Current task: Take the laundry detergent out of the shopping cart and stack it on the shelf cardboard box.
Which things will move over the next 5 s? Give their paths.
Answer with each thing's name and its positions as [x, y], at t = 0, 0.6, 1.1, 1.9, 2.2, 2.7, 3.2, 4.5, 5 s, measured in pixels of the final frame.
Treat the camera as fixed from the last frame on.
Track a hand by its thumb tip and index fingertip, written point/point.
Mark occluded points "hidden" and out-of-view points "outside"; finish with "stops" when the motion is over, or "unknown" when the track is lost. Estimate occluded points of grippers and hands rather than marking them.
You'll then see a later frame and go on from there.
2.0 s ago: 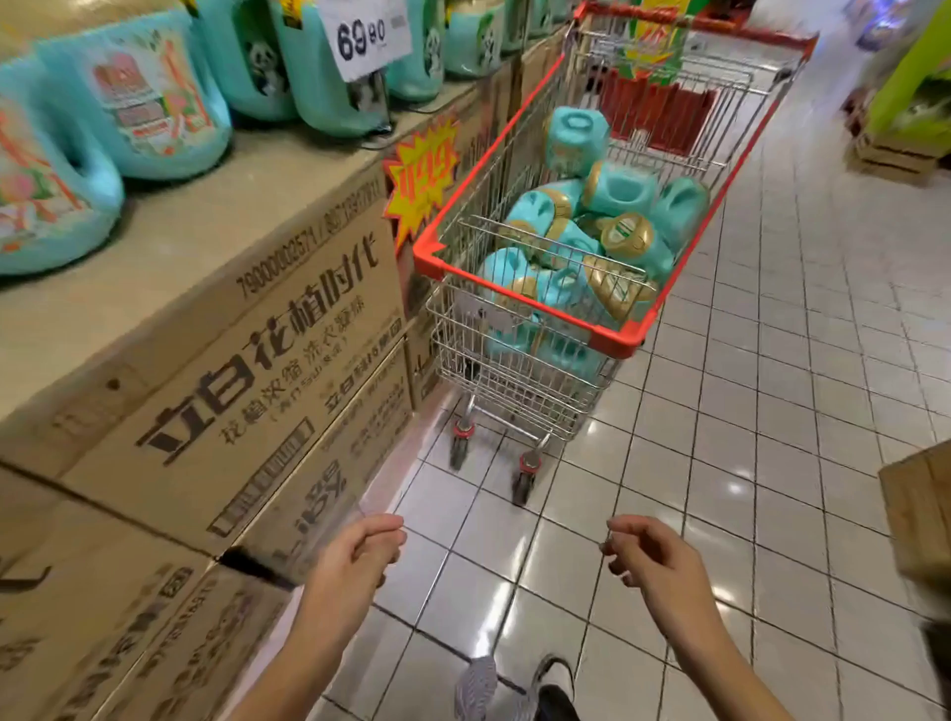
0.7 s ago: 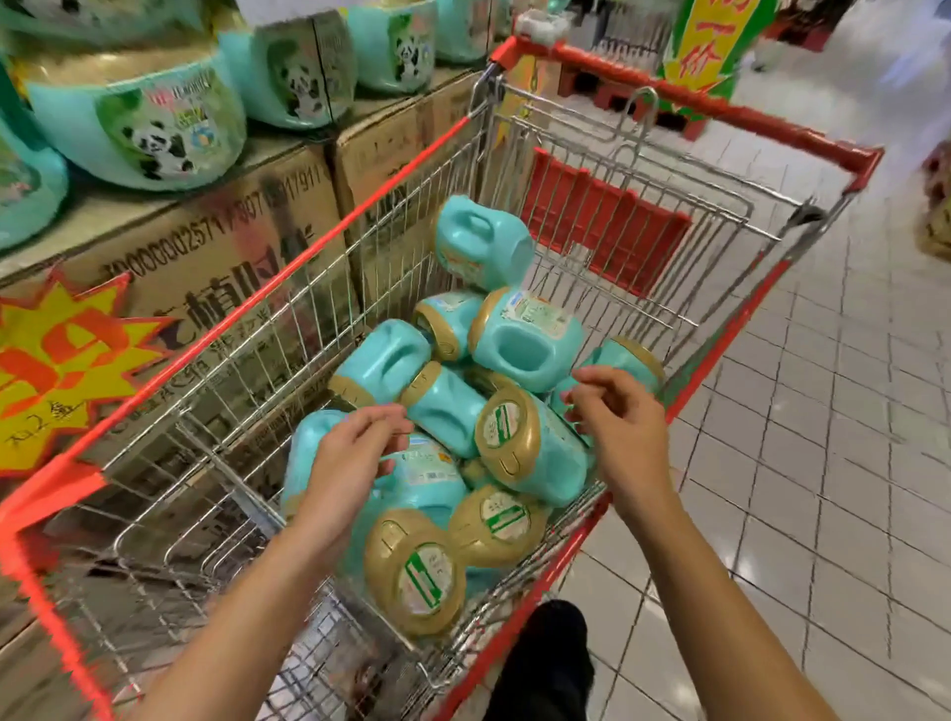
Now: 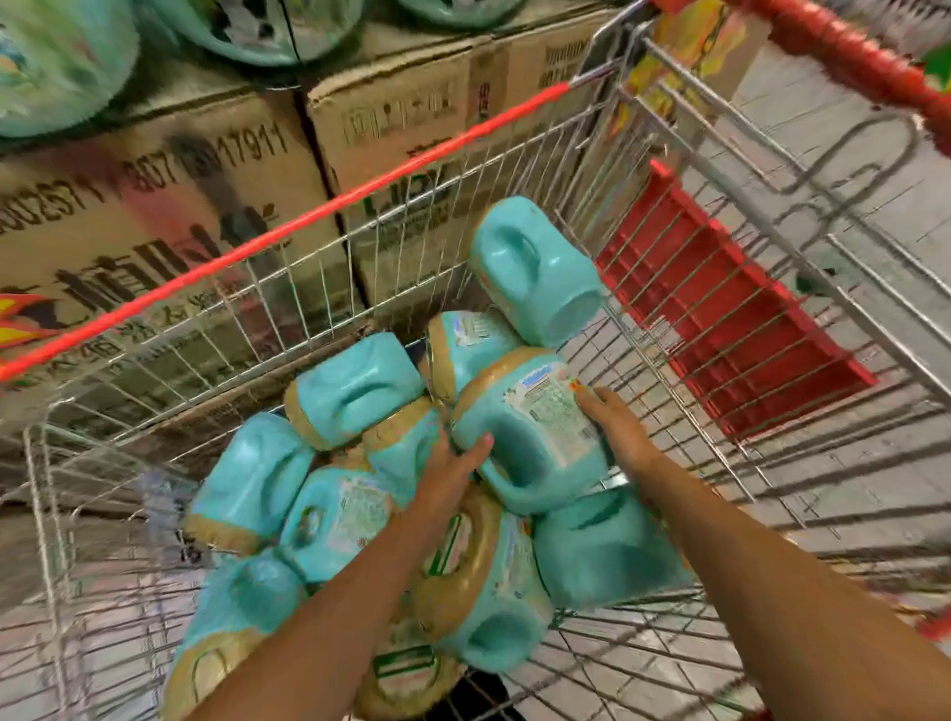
teal detergent jug with gold lid: [528, 428] [468, 404] [235, 537] hidden hidden hidden hidden hidden hidden
left hand: [487, 437]/[479, 420] [399, 385]/[401, 365] [112, 530]/[180, 434] unknown
right hand: [571, 393]/[574, 402] [533, 383]/[546, 362] [244, 645]/[383, 404] unknown

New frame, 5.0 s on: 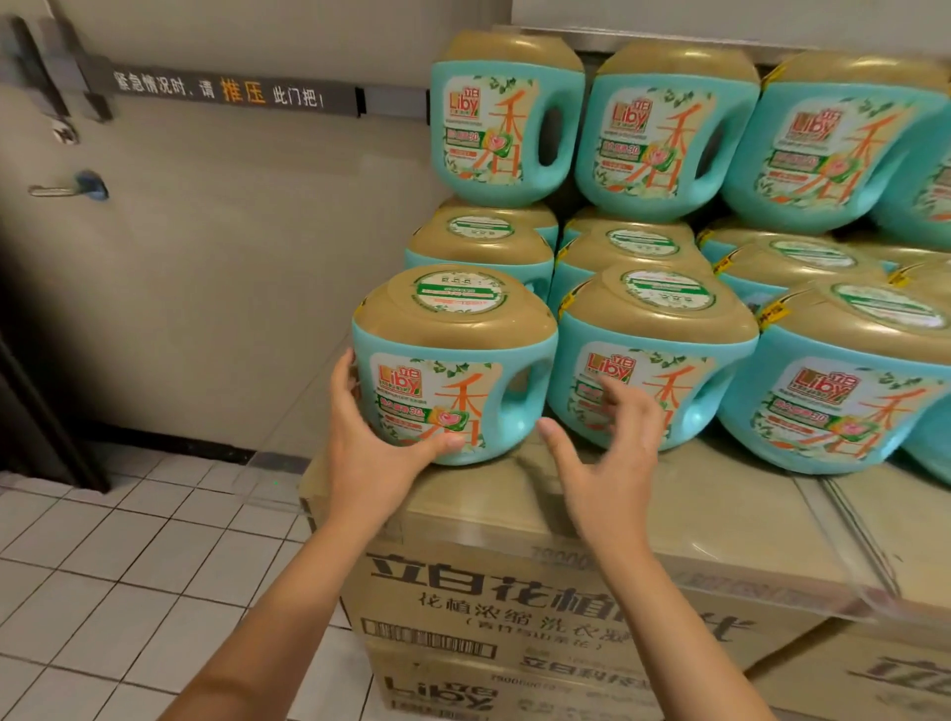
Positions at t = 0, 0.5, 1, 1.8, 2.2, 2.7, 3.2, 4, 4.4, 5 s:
teal detergent jug with gold lid: [453, 364] [460, 339] stops
left hand: [464, 441]/[363, 347] [466, 402]/[376, 334] [435, 433]/[425, 398] outside unknown
right hand: [542, 422]/[602, 377] [612, 409]/[709, 372] [672, 446]/[721, 424] unknown

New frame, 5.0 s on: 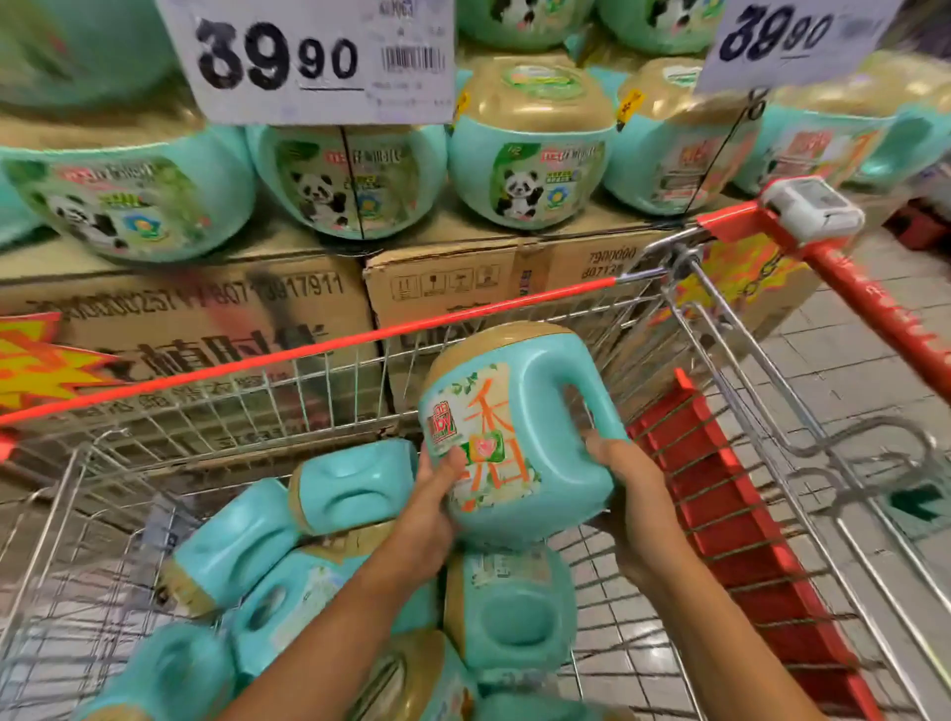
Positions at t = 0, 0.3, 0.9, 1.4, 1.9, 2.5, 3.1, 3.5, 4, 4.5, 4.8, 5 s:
teal detergent jug with gold lid: [516, 434] [426, 468] outside hidden outside outside outside outside outside stops
left hand: [464, 451]/[462, 426] [371, 503]/[348, 445] outside unknown
right hand: [582, 454]/[567, 444] [486, 468]/[491, 432] outside unknown

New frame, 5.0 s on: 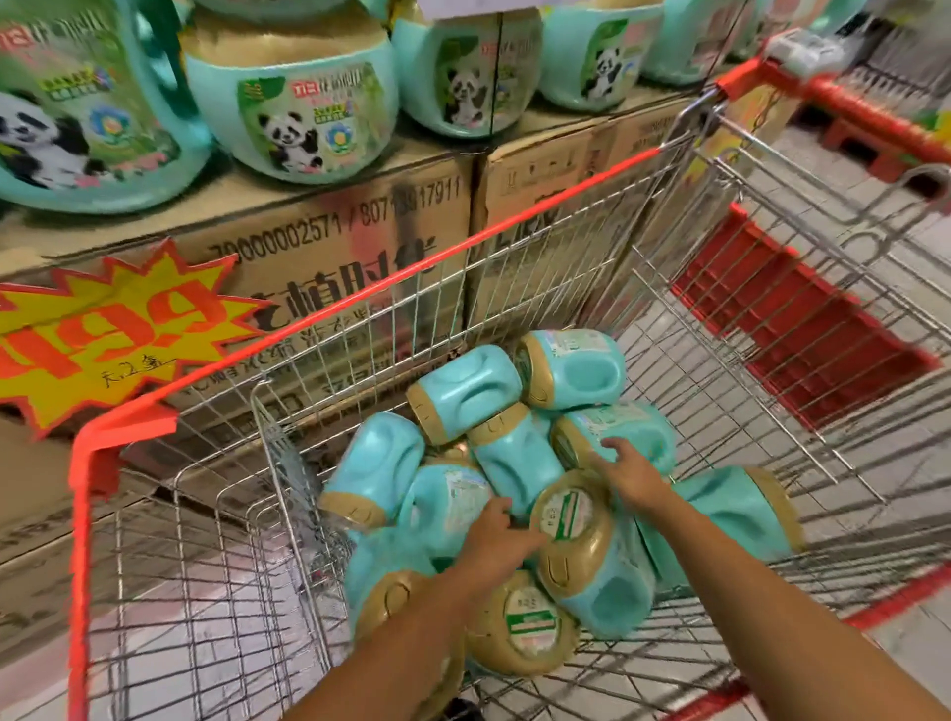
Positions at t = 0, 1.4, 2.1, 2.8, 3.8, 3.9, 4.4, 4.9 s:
teal detergent jug with gold lid: [591, 553] [375, 553] [346, 468] outside outside outside outside outside
left hand: [555, 539]/[522, 504] [369, 537]/[316, 449] [237, 469]/[298, 417] outside unknown
right hand: [592, 455]/[602, 448] [354, 629]/[474, 407] [408, 433]/[412, 374] outside outside outside outside outside

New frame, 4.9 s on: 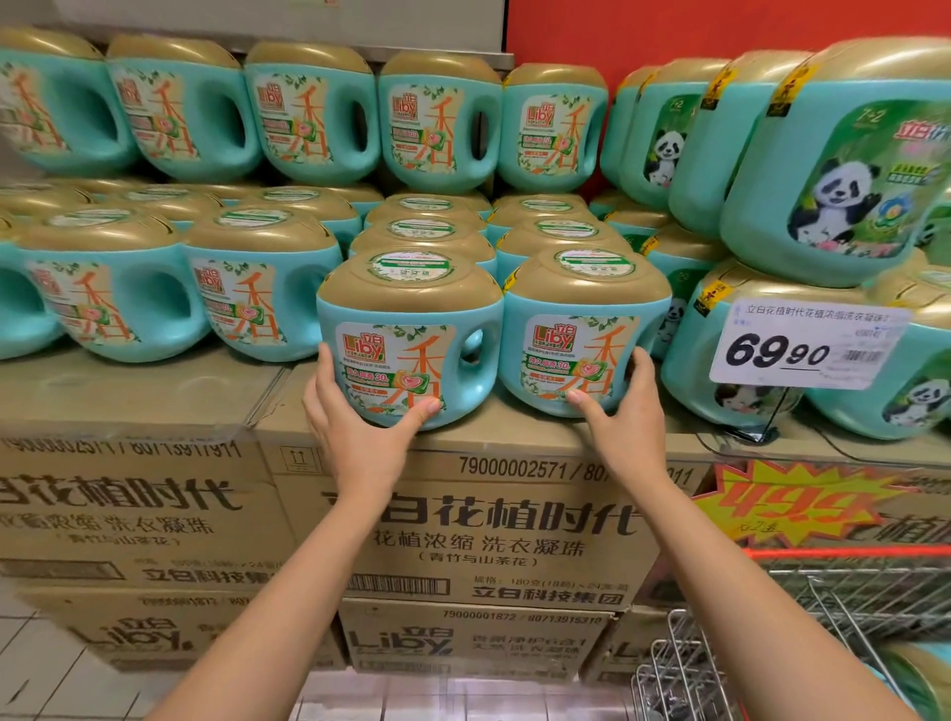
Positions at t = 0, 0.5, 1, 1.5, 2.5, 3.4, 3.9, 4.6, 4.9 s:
teal detergent jug with gold lid: outside outside outside outside outside outside outside [236, 677] [204, 414]
left hand: [436, 402]/[325, 346] [454, 469]/[455, 445] [877, 707]/[899, 692] outside outside outside outside outside/[83, 683] [83, 479]/[53, 401]
right hand: [569, 390]/[624, 347] [670, 498]/[668, 479] outside outside outside outside outside outside/[256, 617] [122, 455]/[225, 352]

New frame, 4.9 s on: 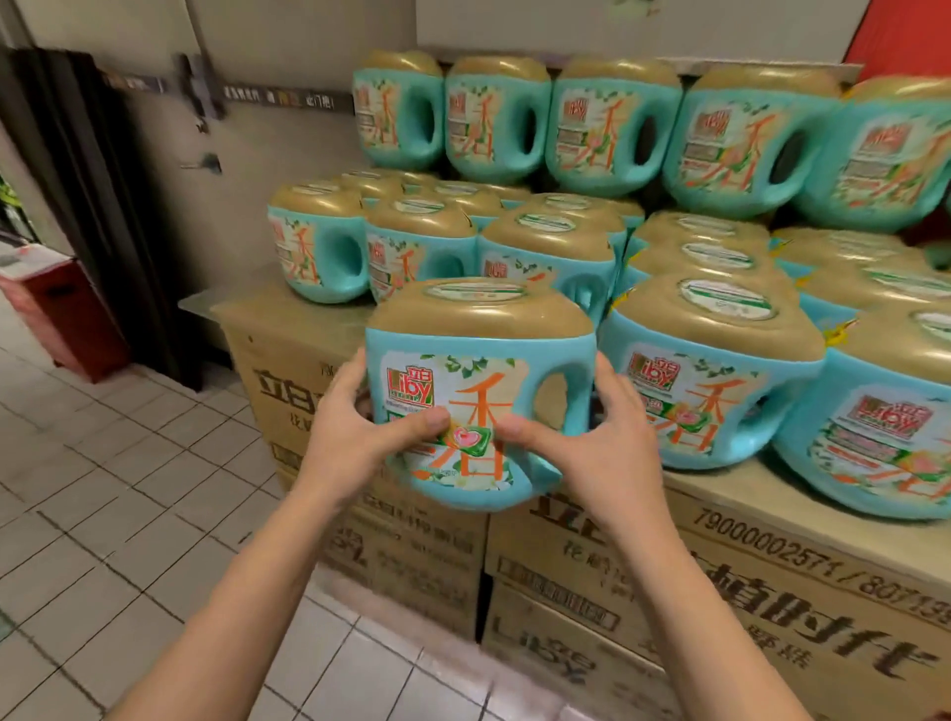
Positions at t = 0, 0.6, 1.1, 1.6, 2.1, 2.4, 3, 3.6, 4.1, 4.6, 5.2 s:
teal detergent jug with gold lid: [480, 391] [509, 344] [521, 336] [526, 338] [521, 315] [521, 315] hidden hidden hidden hidden hidden
left hand: [444, 430]/[414, 358] [471, 359]/[432, 292] [483, 344]/[445, 276] [494, 345]/[446, 298] [499, 562]/[505, 547] outside unknown
right hand: [490, 424]/[548, 350] [516, 360]/[595, 315] [649, 407]/[753, 393] [655, 410]/[749, 405] [672, 719]/[671, 701] outside unknown

